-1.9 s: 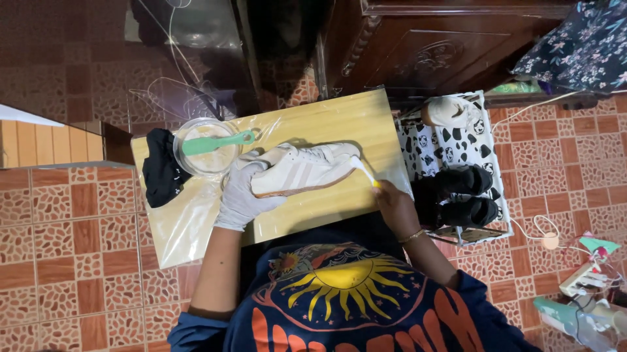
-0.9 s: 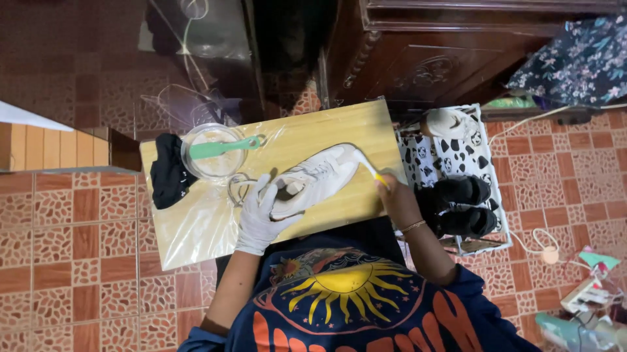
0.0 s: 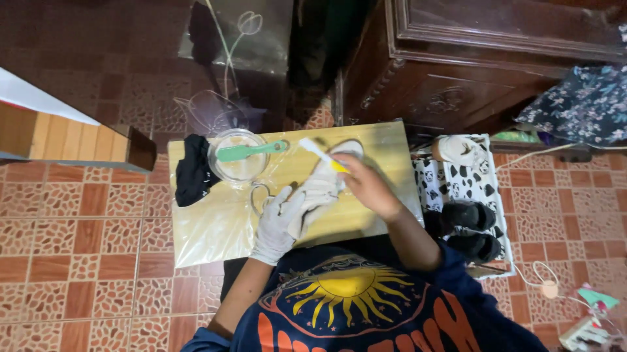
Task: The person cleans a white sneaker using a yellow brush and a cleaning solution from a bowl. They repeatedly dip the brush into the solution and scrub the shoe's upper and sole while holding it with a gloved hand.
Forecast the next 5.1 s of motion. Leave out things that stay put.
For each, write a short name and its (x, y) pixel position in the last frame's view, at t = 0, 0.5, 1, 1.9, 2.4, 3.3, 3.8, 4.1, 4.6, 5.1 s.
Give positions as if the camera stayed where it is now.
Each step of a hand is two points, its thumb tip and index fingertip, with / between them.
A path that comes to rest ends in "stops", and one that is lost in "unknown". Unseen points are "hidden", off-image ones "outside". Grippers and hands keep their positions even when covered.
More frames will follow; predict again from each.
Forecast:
white sneaker with gum sole: (321, 184) (322, 180) (323, 178) (328, 182) (332, 185) (335, 189) (337, 198) (336, 196) (325, 206) (332, 201)
yellow and white toothbrush: (335, 164) (367, 174) (364, 175) (372, 164) (360, 188) (381, 176) (369, 201) (394, 178) (268, 169) (337, 174)
left hand: (305, 213)/(300, 199) (305, 213)/(302, 197) (305, 213)/(302, 197) (310, 215)/(307, 200) (311, 218)/(307, 197) (316, 222)/(306, 196) stops
right hand: (342, 179)/(332, 159) (369, 184)/(365, 164) (361, 179)/(357, 172) (373, 173)/(370, 157) (365, 199)/(359, 189) (380, 186)/(379, 170) (376, 216)/(374, 213) (400, 188)/(394, 172) (290, 172)/(271, 161) (348, 187)/(334, 165)

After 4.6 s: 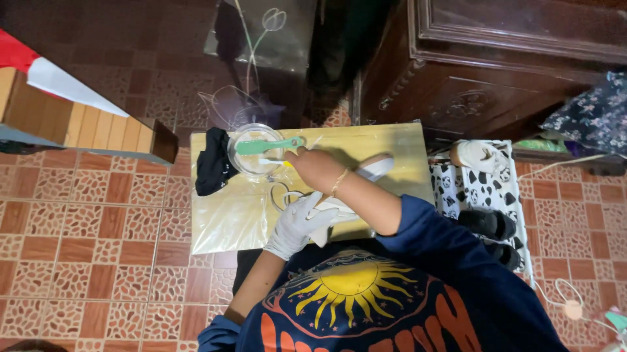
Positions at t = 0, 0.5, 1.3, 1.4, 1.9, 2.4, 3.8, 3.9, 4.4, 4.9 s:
white sneaker with gum sole: (339, 202) (346, 198) (351, 195) (350, 194) (351, 193) (350, 194) (352, 190) stops
yellow and white toothbrush: (284, 163) (352, 171) (379, 200) (398, 191) (409, 190) (375, 203) (383, 188) (368, 200) (364, 203) (398, 196)
right hand: (305, 167)/(287, 156) (362, 184)/(349, 161) (386, 215)/(381, 202) (403, 206)/(401, 204) (410, 203)/(409, 200) (378, 215)/(377, 213) (387, 204)/(385, 196) (376, 214)/(369, 197) (371, 214)/(364, 199) (403, 208)/(403, 205)

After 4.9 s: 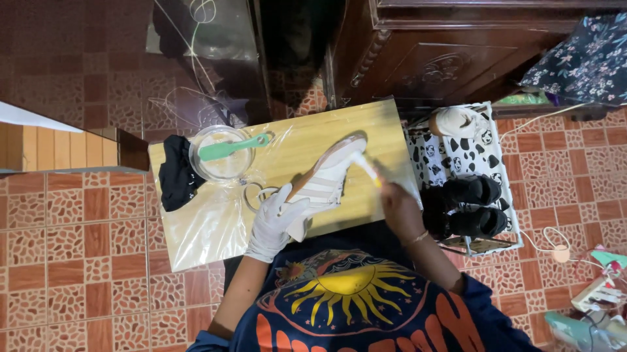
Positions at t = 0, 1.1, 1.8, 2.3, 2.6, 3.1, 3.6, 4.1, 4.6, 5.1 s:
white sneaker with gum sole: (322, 183) (318, 182) (322, 185) (320, 184) (319, 184) (319, 183) (321, 185) (325, 189) (323, 190) (315, 197)
yellow and white toothbrush: (376, 180) (242, 167) (346, 203) (373, 179) (377, 177) (353, 193) (354, 188) (371, 178) (364, 177) (267, 169)
left hand: (304, 216)/(285, 186) (305, 203)/(290, 186) (305, 211)/(285, 183) (302, 212)/(288, 186) (301, 213)/(290, 187) (299, 212)/(293, 188) (298, 213)/(285, 187) (303, 207)/(300, 199) (307, 212)/(288, 185) (304, 208)/(287, 184)
right hand: (383, 192)/(382, 188) (260, 172)/(249, 171) (360, 217)/(347, 202) (383, 193)/(374, 180) (387, 190)/(378, 178) (363, 208)/(357, 198) (368, 205)/(365, 200) (383, 191)/(374, 179) (379, 196)/(366, 181) (283, 199)/(270, 170)

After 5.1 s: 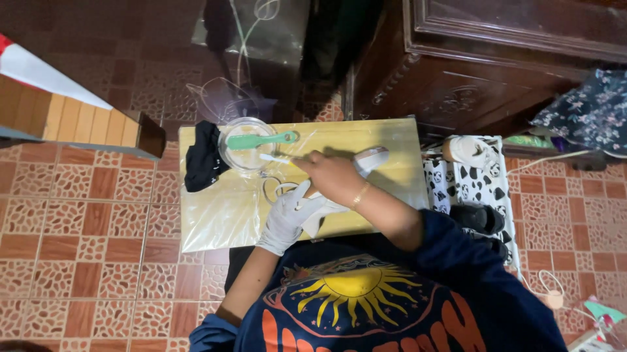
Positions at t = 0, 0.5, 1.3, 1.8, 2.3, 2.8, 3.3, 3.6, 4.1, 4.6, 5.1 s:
white sneaker with gum sole: (333, 198) (334, 193) (340, 186) (340, 186) (337, 184) (337, 183) (337, 178) (331, 188) (338, 181) stops
yellow and white toothbrush: (293, 162) (321, 155) (395, 177) (364, 203) (371, 208) (326, 191) (282, 152) (302, 155) (385, 183) (368, 194) (361, 205)
left hand: (320, 206)/(308, 181) (318, 203)/(305, 177) (317, 205)/(308, 180) (313, 203)/(305, 181) (309, 207)/(309, 183) (311, 206)/(314, 182) (309, 207)/(312, 186) (304, 205)/(310, 184) (309, 210)/(310, 183) (310, 210)/(309, 181) (312, 215)/(308, 183)
right hand: (304, 193)/(296, 164) (333, 166)/(318, 145) (400, 194)/(393, 176) (367, 223)/(367, 217) (379, 224)/(380, 225) (339, 207)/(334, 191) (293, 163)/(291, 163) (314, 164)/(305, 148) (395, 200)/(387, 179) (375, 214)/(370, 210) (370, 219)/(364, 211)

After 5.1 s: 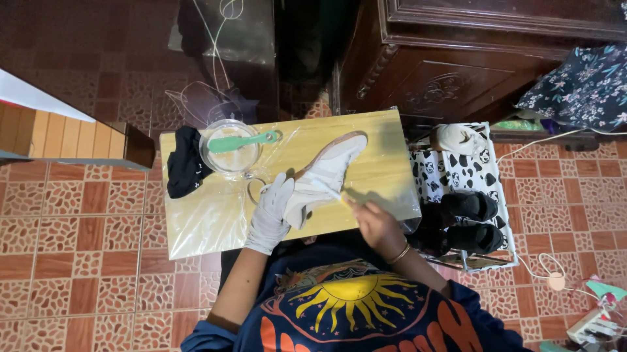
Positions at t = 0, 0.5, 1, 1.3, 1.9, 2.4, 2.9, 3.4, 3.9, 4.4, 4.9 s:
white sneaker with gum sole: (321, 178) (320, 187) (324, 192) (323, 194) (327, 194) (327, 190) (326, 189) (326, 190) (323, 193) (320, 183) (318, 186)
yellow and white toothbrush: (345, 200) (360, 203) (354, 200) (352, 192) (328, 212) (320, 220) (360, 192) (362, 182) (357, 178) (258, 164) (332, 186)
left hand: (297, 214)/(290, 183) (304, 212)/(302, 188) (298, 218)/(299, 205) (297, 218)/(295, 211) (303, 217)/(300, 210) (308, 212)/(306, 204) (303, 214)/(302, 204) (302, 216)/(301, 206) (304, 217)/(302, 208) (303, 210)/(301, 199) (300, 212)/(299, 196)
right hand: (355, 214)/(347, 206) (362, 211)/(356, 193) (366, 218)/(357, 202) (368, 209)/(357, 190) (347, 227)/(330, 212) (338, 237)/(321, 217) (376, 212)/(363, 196) (380, 200)/(367, 182) (368, 194)/(357, 175) (275, 173)/(255, 163) (332, 197)/(326, 191)

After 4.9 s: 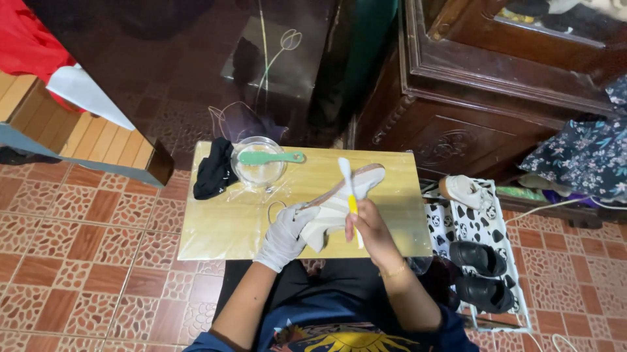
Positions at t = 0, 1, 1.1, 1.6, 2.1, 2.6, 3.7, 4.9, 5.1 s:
yellow and white toothbrush: (353, 202) (357, 230) (340, 242) (360, 227) (360, 231) (342, 249) (338, 245) (329, 245) (348, 231)
left hand: (315, 229)/(317, 213) (305, 225)/(313, 198) (307, 225)/(312, 196) (307, 227)/(311, 198) (304, 228)/(310, 199) (307, 227)/(309, 196) (314, 225)/(312, 202) (319, 223)/(313, 215) (321, 223)/(314, 218)
right hand: (353, 212)/(346, 207) (361, 239)/(356, 242) (344, 249)/(340, 254) (362, 232)/(359, 239) (364, 237)/(359, 248) (345, 256)/(340, 266) (344, 253)/(335, 260) (334, 253)/(328, 260) (352, 237)/(342, 244)

